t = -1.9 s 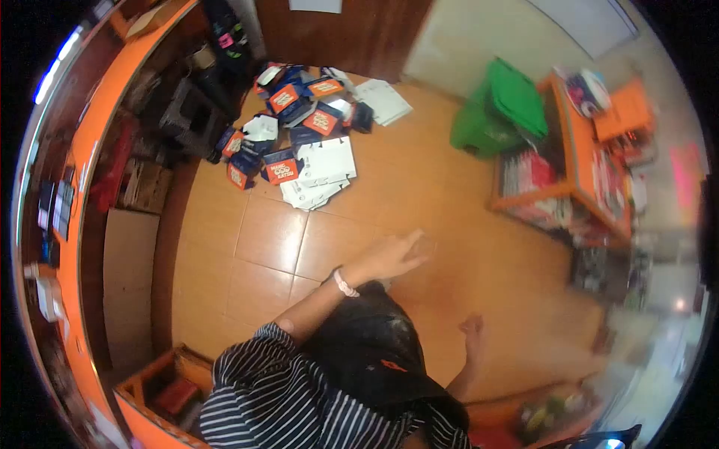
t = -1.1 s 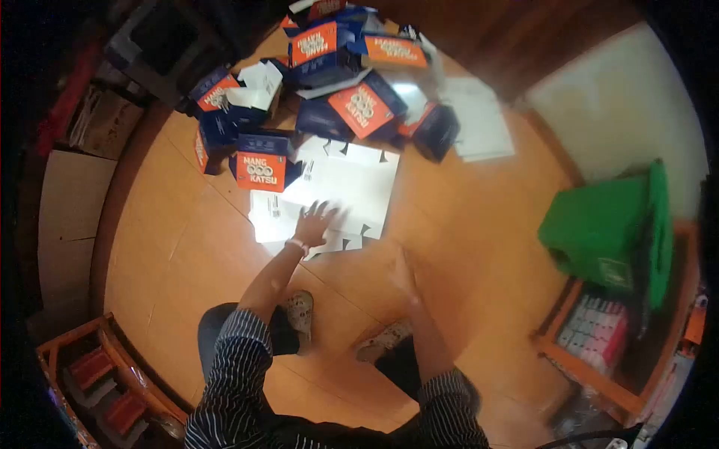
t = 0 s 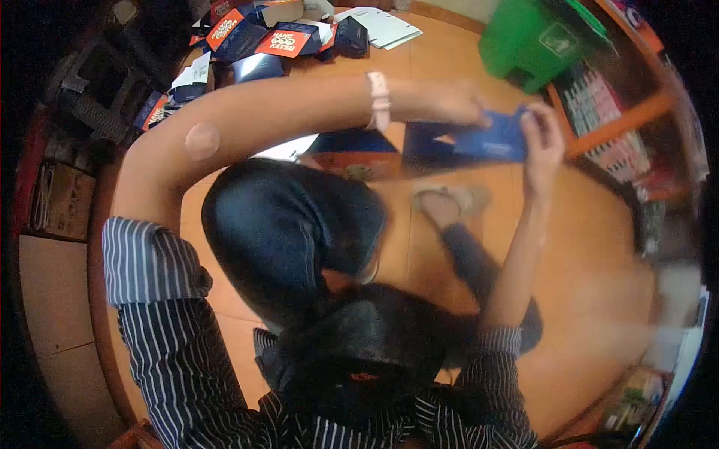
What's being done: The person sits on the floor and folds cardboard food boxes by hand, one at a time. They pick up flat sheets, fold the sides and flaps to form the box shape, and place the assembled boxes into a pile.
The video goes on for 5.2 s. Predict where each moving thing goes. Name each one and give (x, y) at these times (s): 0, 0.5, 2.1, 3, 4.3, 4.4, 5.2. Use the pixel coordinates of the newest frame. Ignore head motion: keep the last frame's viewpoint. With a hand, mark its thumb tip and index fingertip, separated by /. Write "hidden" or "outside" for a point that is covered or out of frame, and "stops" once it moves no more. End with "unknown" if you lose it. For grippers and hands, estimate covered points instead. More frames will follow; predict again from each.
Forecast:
navy and orange cardboard food box: (433, 146) (361, 164) (439, 98) (396, 188) (410, 123) (407, 120) (296, 30)
left hand: (489, 135)/(486, 138) (491, 216)/(534, 180) (342, 103)/(339, 85) (381, 182)/(381, 163) (368, 119)/(374, 104) (364, 113)/(366, 100) (322, 147)/(327, 109)
right hand: (508, 123)/(510, 113) (496, 232)/(500, 193) (498, 156)/(493, 148) (399, 188)/(399, 177) (399, 106)/(402, 120) (392, 106)/(396, 117) (369, 142)/(369, 127)

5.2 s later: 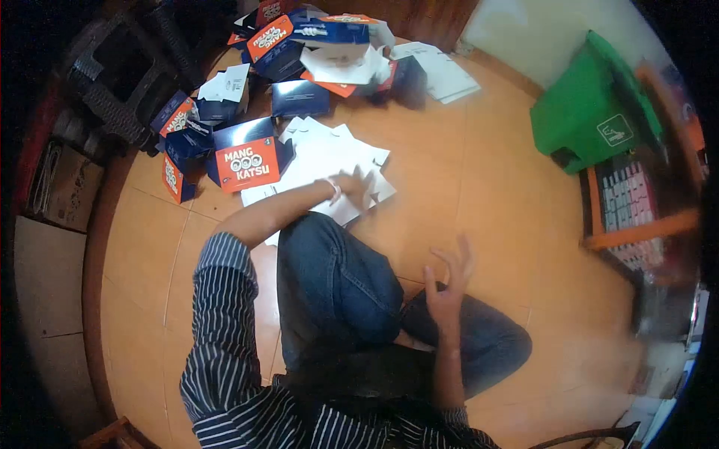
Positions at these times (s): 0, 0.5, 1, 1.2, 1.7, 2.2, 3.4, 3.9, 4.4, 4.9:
navy and orange cardboard food box: (331, 174) (448, 197) (427, 287) (420, 285) (409, 292) (449, 260) (486, 257) (451, 301) (437, 307) (470, 300)
left hand: (362, 221)/(373, 174) (423, 210)/(415, 211) (450, 280)/(456, 282) (442, 283)/(447, 282) (429, 289)/(433, 293) (456, 267)/(443, 222) (432, 297)/(449, 291) (443, 314)/(440, 301) (441, 306)/(444, 292) (439, 307)/(437, 303)
right hand: (430, 266)/(434, 250) (465, 227)/(486, 210) (456, 296)/(456, 282) (457, 286)/(462, 269) (441, 310)/(445, 291) (500, 322)/(502, 326) (537, 339)/(546, 330) (493, 335)/(483, 326) (447, 328)/(452, 313) (488, 326)/(486, 331)

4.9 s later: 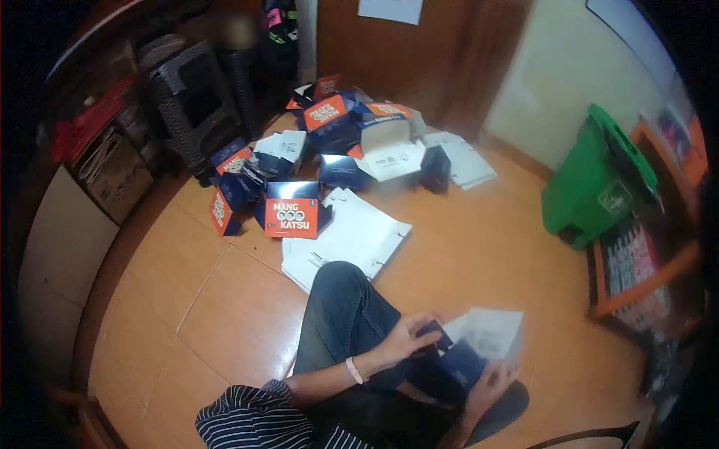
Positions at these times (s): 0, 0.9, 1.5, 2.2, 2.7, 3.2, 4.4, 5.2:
navy and orange cardboard food box: (470, 350) (469, 299) (448, 172) stops
navy and orange cardboard food box: hidden hidden (350, 241) (346, 238) (422, 264) (464, 292) (487, 302) (540, 301)
stack of flat white box sheets: (348, 236) (348, 236) (348, 236) (345, 241) (430, 267) (459, 282) stops
left hand: (440, 336)/(439, 335) (453, 330)/(464, 316) (392, 246)/(387, 242) (379, 253)/(380, 233) (427, 305)/(441, 298) (469, 298)/(465, 297) (504, 311)/(504, 292) (482, 300)/(484, 261)
right hand: (483, 365)/(482, 370) (474, 322)/(473, 326) (455, 333)/(478, 310) (432, 336)/(448, 321) (449, 352)/(463, 343) (481, 342)/(495, 336) (535, 353)/(523, 353) (547, 371)/(551, 355)

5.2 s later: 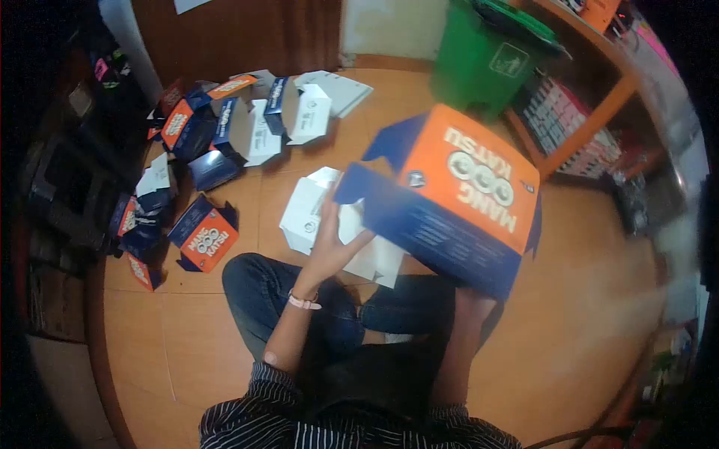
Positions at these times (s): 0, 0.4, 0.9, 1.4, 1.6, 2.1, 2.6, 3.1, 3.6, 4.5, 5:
navy and orange cardboard food box: (449, 196) (379, 260) (379, 286) (388, 287) (412, 281) (425, 238) (335, 191) stops
navy and orange cardboard food box: hidden hidden hidden hidden hidden hidden (358, 225) (358, 225) (355, 229) (376, 271) (386, 247)
left hand: (372, 228)/(353, 187) (372, 303)/(377, 296) (361, 290)/(365, 280) (361, 284)/(355, 264) (362, 280)/(357, 273) (397, 278)/(412, 256) (318, 194)/(306, 151) (358, 258)/(365, 251) (354, 252)/(354, 249) (376, 271)/(378, 260) (371, 271)/(367, 262)
right hand: (499, 268)/(495, 249) (424, 277)/(422, 265) (390, 290)/(402, 279) (417, 283)/(416, 283) (439, 283)/(435, 288) (428, 269)/(427, 271) (397, 280)/(407, 252) (405, 286)/(413, 268) (393, 292)/(403, 274) (408, 267)/(408, 262) (453, 268)/(446, 278)

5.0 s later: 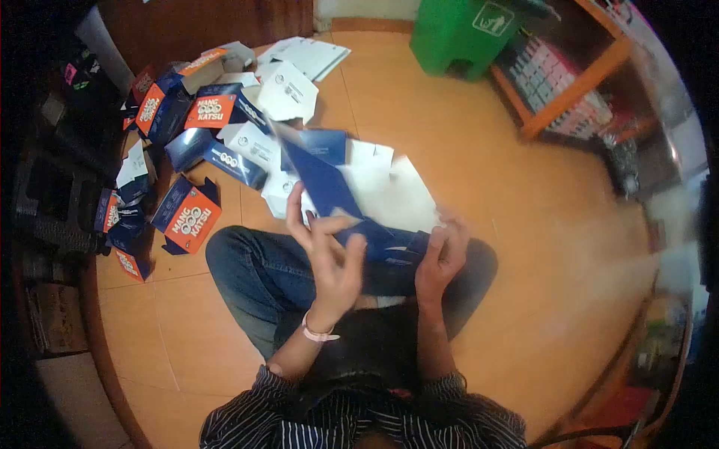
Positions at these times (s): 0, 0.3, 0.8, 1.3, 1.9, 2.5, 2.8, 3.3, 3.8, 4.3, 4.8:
navy and orange cardboard food box: (365, 202) (398, 198) (367, 249) (372, 255) (364, 261) (393, 215) (374, 210) (216, 170) stops
navy and orange cardboard food box: hidden hidden hidden hidden hidden hidden hidden (335, 192) (353, 162) (366, 225) (370, 264)
left hand: (354, 232)/(349, 222) (358, 298)/(360, 250) (323, 295)/(327, 287) (349, 265)/(350, 246) (349, 267)/(347, 248) (377, 268)/(363, 258) (351, 277)/(368, 231) (344, 230)/(353, 207) (352, 160)/(351, 162) (369, 214)/(364, 222) (330, 235)/(319, 223)
right hand: (442, 224)/(435, 235) (461, 251)/(447, 245) (422, 258)/(421, 241) (385, 265)/(392, 254) (380, 265)/(380, 260) (396, 263)/(402, 267) (372, 244)/(376, 228) (392, 248)/(406, 219) (398, 233)/(416, 212) (384, 228)/(380, 208) (371, 262)/(381, 254)

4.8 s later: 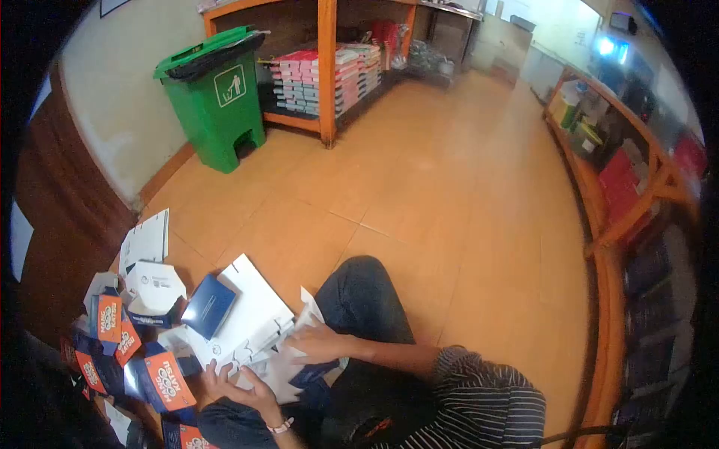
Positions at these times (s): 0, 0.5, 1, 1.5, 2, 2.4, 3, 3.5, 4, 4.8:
navy and orange cardboard food box: (286, 357) (267, 362) (221, 336) (211, 290) (223, 289) (233, 329) (265, 349) (264, 331) (239, 330) (92, 320)
left hand: (238, 367)/(225, 366) (262, 373)/(232, 370) (230, 357)/(203, 353) (259, 341)/(246, 334) (257, 371)/(197, 354) (238, 367)/(236, 361) (262, 361)/(246, 350) (240, 373)/(232, 359) (268, 368)/(242, 348) (263, 340)/(261, 326)
right hand: (288, 354)/(290, 342) (301, 368)/(295, 355) (295, 333)/(289, 331) (285, 327)/(289, 324) (313, 287)/(300, 280) (292, 292)/(284, 276) (267, 344)/(261, 332) (276, 320)/(283, 319) (253, 345)/(254, 341) (293, 334)/(285, 325)

